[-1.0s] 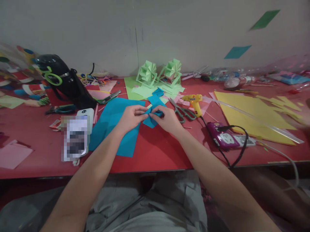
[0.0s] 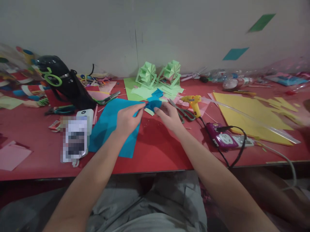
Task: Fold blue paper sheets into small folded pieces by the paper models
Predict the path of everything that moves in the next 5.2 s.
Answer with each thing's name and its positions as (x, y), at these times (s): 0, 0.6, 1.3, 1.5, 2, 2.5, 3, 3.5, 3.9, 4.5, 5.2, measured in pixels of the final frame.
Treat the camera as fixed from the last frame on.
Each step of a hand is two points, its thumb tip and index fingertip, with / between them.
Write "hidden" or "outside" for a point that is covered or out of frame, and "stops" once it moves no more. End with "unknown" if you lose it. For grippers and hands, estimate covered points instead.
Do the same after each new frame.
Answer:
small folded blue paper: (154, 106) (162, 112) (142, 101) (148, 104) (150, 105) (150, 106) (154, 107) (152, 108) (150, 107) (151, 106) (152, 105)
left hand: (143, 109)/(147, 106) (151, 118)/(158, 114) (139, 103)/(137, 100) (145, 106)/(142, 103) (147, 107)/(142, 104) (146, 107)/(142, 104) (148, 110)/(146, 105) (151, 111)/(145, 108) (152, 111)/(148, 108) (148, 108)/(146, 106) (144, 108)/(143, 106)
right hand: (154, 108)/(153, 106) (158, 115)/(157, 109) (152, 109)/(152, 104) (154, 106)/(152, 111) (156, 104)/(157, 114) (154, 107)/(155, 115) (153, 109)/(152, 111) (152, 110)/(152, 113) (152, 110)/(157, 117) (154, 108)/(158, 117) (155, 106)/(156, 111)

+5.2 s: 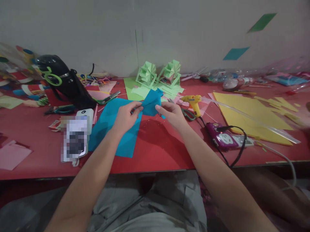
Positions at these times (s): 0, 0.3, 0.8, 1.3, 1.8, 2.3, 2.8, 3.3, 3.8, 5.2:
small folded blue paper: (152, 104) (152, 104) (147, 111) (151, 113) (151, 113) (150, 107) (154, 108) (155, 109) (155, 109) (148, 114)
left hand: (144, 108)/(143, 106) (144, 107)/(144, 107) (146, 113)/(144, 105) (151, 111)/(148, 108) (153, 113)/(150, 109) (146, 108)/(144, 105) (149, 109)/(149, 105) (149, 108)/(148, 105) (147, 109)/(146, 107) (153, 117)/(150, 115)
right hand: (155, 106)/(156, 111) (158, 103)/(160, 115) (149, 114)/(151, 116) (153, 111)/(155, 114) (153, 111)/(155, 114) (148, 114)/(147, 111) (156, 103)/(156, 106) (151, 109)/(153, 115) (150, 111)/(158, 117) (153, 109)/(155, 116)

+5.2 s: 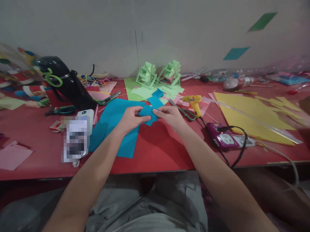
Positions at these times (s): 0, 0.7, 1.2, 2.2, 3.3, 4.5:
small folded blue paper: (148, 115) (146, 115) (146, 122) (152, 116) (149, 122) (149, 117)
left hand: (153, 117)/(150, 115) (152, 116)/(149, 113) (149, 112)/(146, 114) (151, 113)/(147, 106) (149, 114)/(148, 116) (148, 108)/(146, 113)
right hand: (153, 109)/(155, 116) (151, 112)/(155, 117) (149, 116)/(152, 121) (154, 108)/(162, 116) (149, 114)/(153, 119) (150, 113)/(161, 120)

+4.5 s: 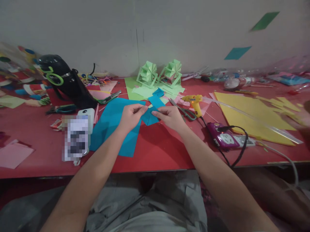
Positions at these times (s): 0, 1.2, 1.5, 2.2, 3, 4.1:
small folded blue paper: (150, 116) (149, 110) (149, 111) (149, 111) (151, 116) (152, 125)
left hand: (149, 107)/(147, 113) (150, 108)/(138, 113) (149, 106)/(137, 115) (151, 114)/(146, 105) (150, 114)/(147, 108) (147, 121)/(149, 121)
right hand: (151, 112)/(162, 119) (154, 107)/(157, 115) (154, 108)/(157, 116) (152, 113)/(148, 105) (153, 112)/(151, 109) (157, 120)/(151, 121)

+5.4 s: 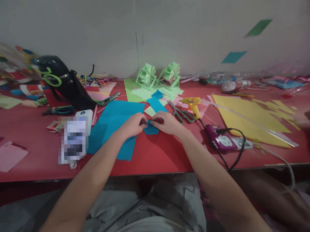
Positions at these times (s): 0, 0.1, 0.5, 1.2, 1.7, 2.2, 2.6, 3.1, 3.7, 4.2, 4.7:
small folded blue paper: (151, 128) (150, 127) (152, 123) (151, 118) (150, 115) (149, 120) stops
left hand: (146, 125)/(146, 124) (146, 125)/(146, 124) (147, 122)/(147, 121) (151, 124)/(150, 106) (151, 119)/(149, 114) (148, 122)/(148, 122) (146, 124)/(146, 124) (145, 121)/(145, 125) (146, 120)/(145, 123) stops
right hand: (152, 122)/(151, 123) (151, 126)/(151, 124) (156, 120)/(153, 120) (152, 120)/(145, 113) (149, 118)/(149, 114) (153, 122)/(151, 124) (153, 123)/(152, 126) (154, 123)/(154, 125) (153, 122)/(154, 124) (153, 121)/(153, 121) (154, 122)/(152, 121)

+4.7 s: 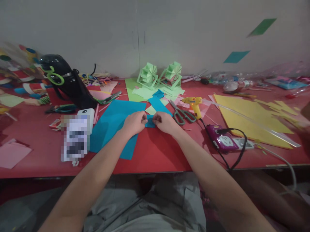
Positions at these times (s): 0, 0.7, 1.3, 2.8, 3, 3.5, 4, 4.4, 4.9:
small folded blue paper: (150, 121) (150, 121) (150, 121) (150, 119) (149, 124) (150, 134) (149, 133) (149, 128) (150, 127)
left hand: (146, 120)/(145, 120) (147, 121)/(145, 120) (148, 121)/(148, 123) (148, 111)/(150, 118) (150, 121)/(149, 124) (150, 131)/(149, 133) (146, 131)/(148, 132) (140, 127)/(146, 128) (150, 123)/(148, 124)
right hand: (155, 121)/(153, 121) (153, 121)/(153, 121) (152, 123)/(151, 122) (156, 115)/(153, 119) (152, 118)/(154, 123) (154, 130)/(155, 133) (154, 127)/(156, 131) (153, 117)/(152, 124) (152, 123)/(154, 122)

